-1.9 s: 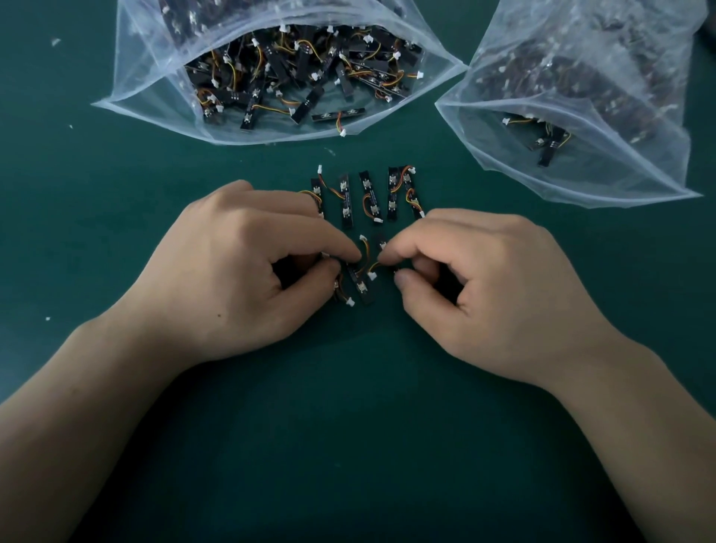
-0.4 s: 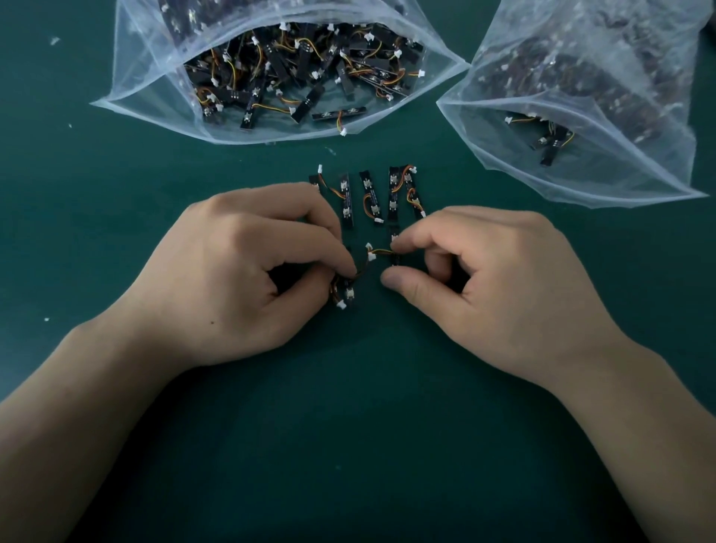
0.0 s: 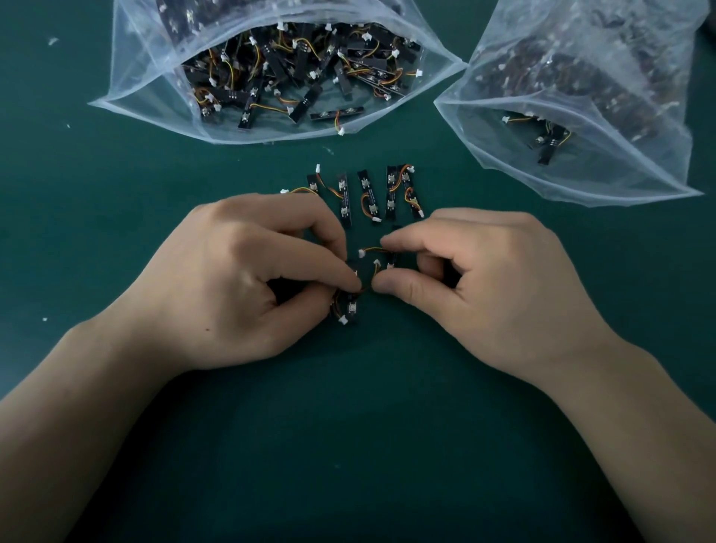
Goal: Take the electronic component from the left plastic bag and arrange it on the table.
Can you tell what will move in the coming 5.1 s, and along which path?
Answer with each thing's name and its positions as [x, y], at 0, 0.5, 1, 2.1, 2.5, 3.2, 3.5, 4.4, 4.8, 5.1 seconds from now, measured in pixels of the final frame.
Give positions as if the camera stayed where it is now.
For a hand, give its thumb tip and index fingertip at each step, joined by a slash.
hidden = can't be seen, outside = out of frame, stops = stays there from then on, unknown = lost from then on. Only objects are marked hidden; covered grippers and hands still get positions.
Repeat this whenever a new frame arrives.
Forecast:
black circuit strip with wire: [340, 305] [337, 285] [336, 280] [331, 275] [320, 276] [335, 259] [337, 259] [335, 239] [338, 256] [333, 258]
black circuit strip with wire: [354, 293] [349, 275] [350, 277] [345, 266] stops
black circuit strip with wire: [393, 255] [390, 257] [380, 240] [378, 247] stops
left hand: [322, 276]/[349, 289] [319, 259]/[347, 267] [314, 257]/[344, 266] [311, 244]/[281, 266] [316, 295]/[302, 268] [346, 277]/[323, 252] [347, 274]/[322, 252] [336, 255]/[319, 231] [334, 262]/[321, 256] [350, 260]/[318, 255]
right hand: [376, 272]/[383, 249] [372, 285]/[380, 240] [373, 268]/[385, 252] [378, 275]/[380, 243] [373, 281]/[381, 247] [372, 279]/[378, 244] [374, 277]/[376, 250] [367, 285]/[381, 250] [363, 291]/[384, 249] [362, 291]/[383, 248]

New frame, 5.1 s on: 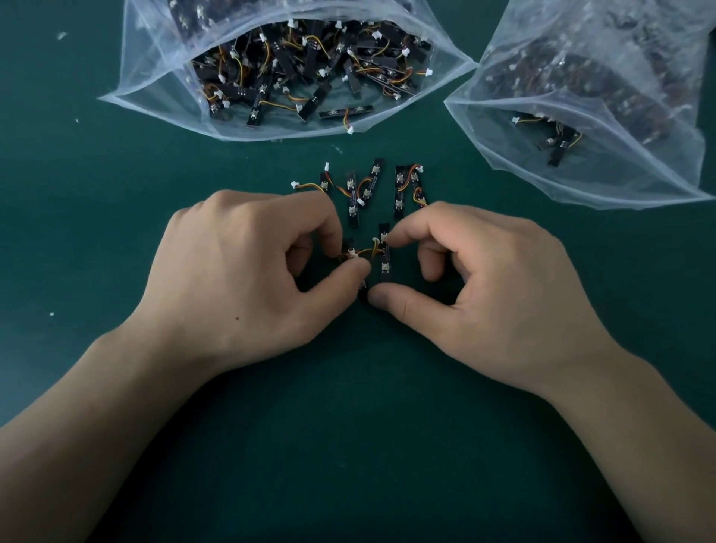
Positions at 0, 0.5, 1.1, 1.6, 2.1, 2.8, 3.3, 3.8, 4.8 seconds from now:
left hand: [357, 260]/[325, 255] [336, 271]/[327, 257] [284, 207]/[296, 225] [287, 199]/[304, 220] [294, 196]/[308, 217] [293, 197]/[307, 216] [300, 214]/[278, 247] [325, 244]/[286, 259] [324, 235]/[283, 253]
right hand: [370, 291]/[391, 249] [370, 293]/[390, 248] [370, 292]/[390, 247] [382, 248]/[407, 214] [361, 259]/[404, 140] [365, 256]/[370, 208] [397, 270]/[398, 202] [384, 276]/[392, 268] [409, 224]/[410, 205]

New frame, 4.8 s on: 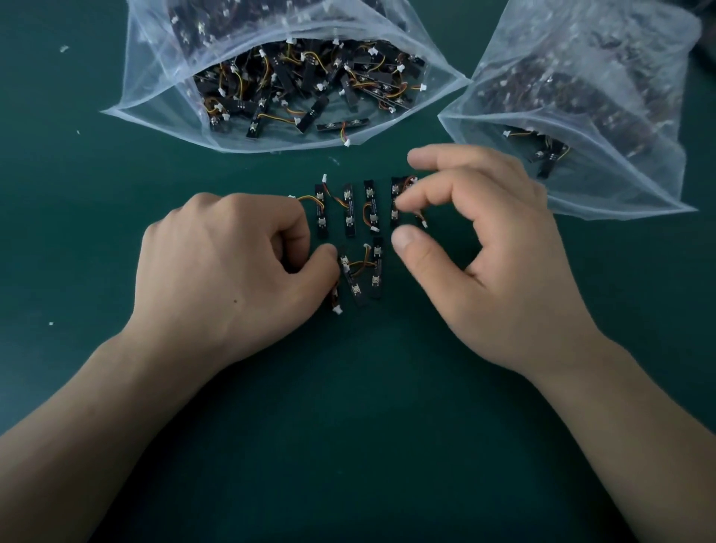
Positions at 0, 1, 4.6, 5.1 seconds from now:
left hand: [322, 245]/[282, 261] [309, 220]/[280, 249] unknown
right hand: [405, 233]/[406, 215] [343, 103]/[338, 99] [406, 278]/[395, 274] [376, 331]/[404, 278]

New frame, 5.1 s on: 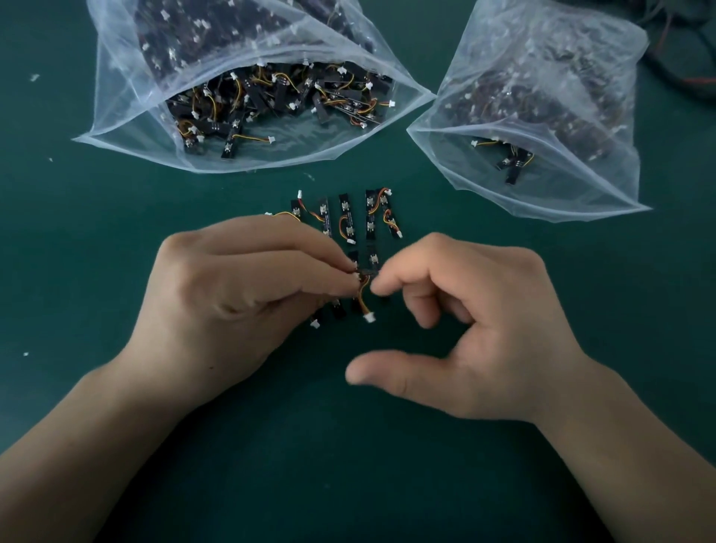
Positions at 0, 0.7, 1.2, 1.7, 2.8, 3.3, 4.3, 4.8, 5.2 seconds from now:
right hand: [353, 343]/[380, 289] [443, 249]/[435, 253] [432, 268]/[434, 271] [434, 278]/[437, 277] [409, 253]/[403, 198] [383, 261]/[380, 223] [473, 210]/[453, 220] [470, 218]/[453, 224] [471, 217]/[452, 223]

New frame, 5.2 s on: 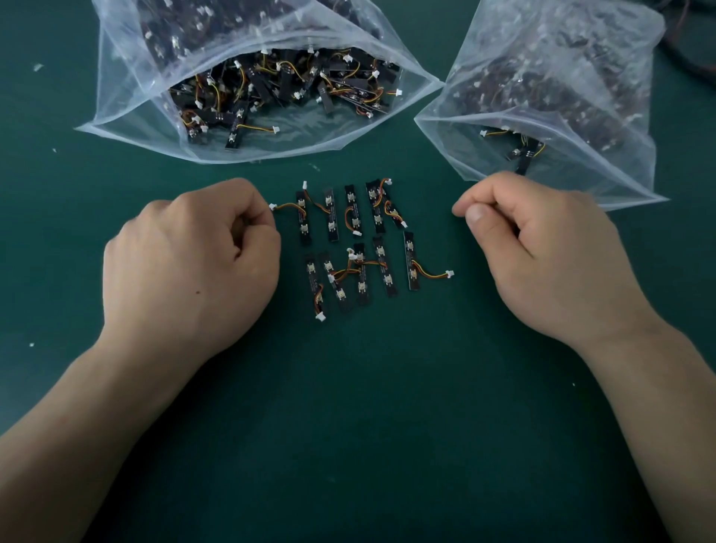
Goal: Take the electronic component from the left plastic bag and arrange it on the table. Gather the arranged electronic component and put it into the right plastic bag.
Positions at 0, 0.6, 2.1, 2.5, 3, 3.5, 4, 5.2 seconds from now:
bunch of wired circuit strips: hidden hidden [382, 197] [396, 189] [417, 205] [393, 260] [387, 268] [474, 149]
left hand: [248, 225]/[259, 227] [246, 240]/[248, 256] [313, 196]/[370, 172] [329, 194]/[387, 189] [307, 269]/[387, 235] [354, 293]/[400, 264] [369, 286]/[397, 260] [357, 243]/[378, 215]
right hand: [479, 208]/[459, 215] [462, 212]/[470, 233] [419, 204]/[421, 179] [407, 220]/[385, 193] [428, 238]/[412, 222] [428, 257]/[411, 256] [402, 258]/[443, 241] [465, 169]/[487, 180]

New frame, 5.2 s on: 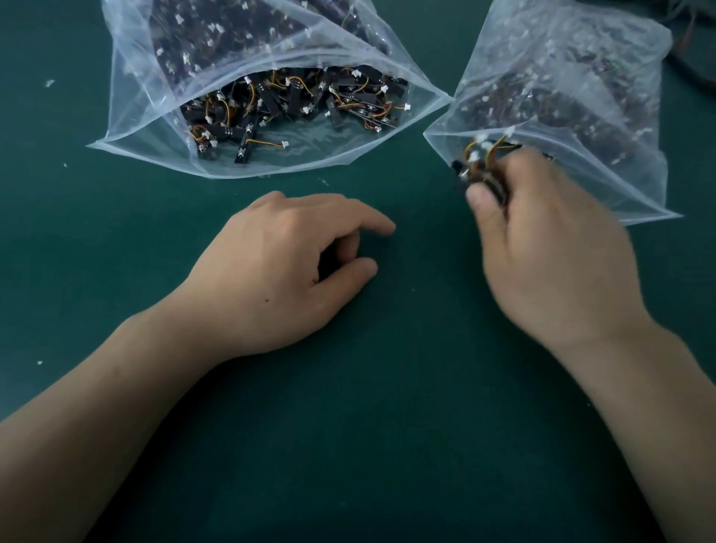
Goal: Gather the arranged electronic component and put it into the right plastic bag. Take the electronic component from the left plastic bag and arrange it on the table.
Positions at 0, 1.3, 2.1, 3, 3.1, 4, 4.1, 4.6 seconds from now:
bunch of wired circuit strips: [484, 166] [497, 152] [481, 144] [541, 153] stops
left hand: [367, 259]/[388, 231] [368, 258]/[388, 244] [369, 254]/[388, 242] [337, 168]/[313, 118] [344, 175]/[323, 126] [322, 150]/[261, 77] [321, 132]/[260, 81] [339, 169]/[295, 110]
right hand: [476, 185]/[498, 195] [461, 205]/[495, 164] [480, 155]/[479, 150] [391, 189]/[432, 230] [393, 185]/[431, 231] [383, 202]/[415, 240] [383, 206]/[414, 241] [392, 201]/[413, 233]

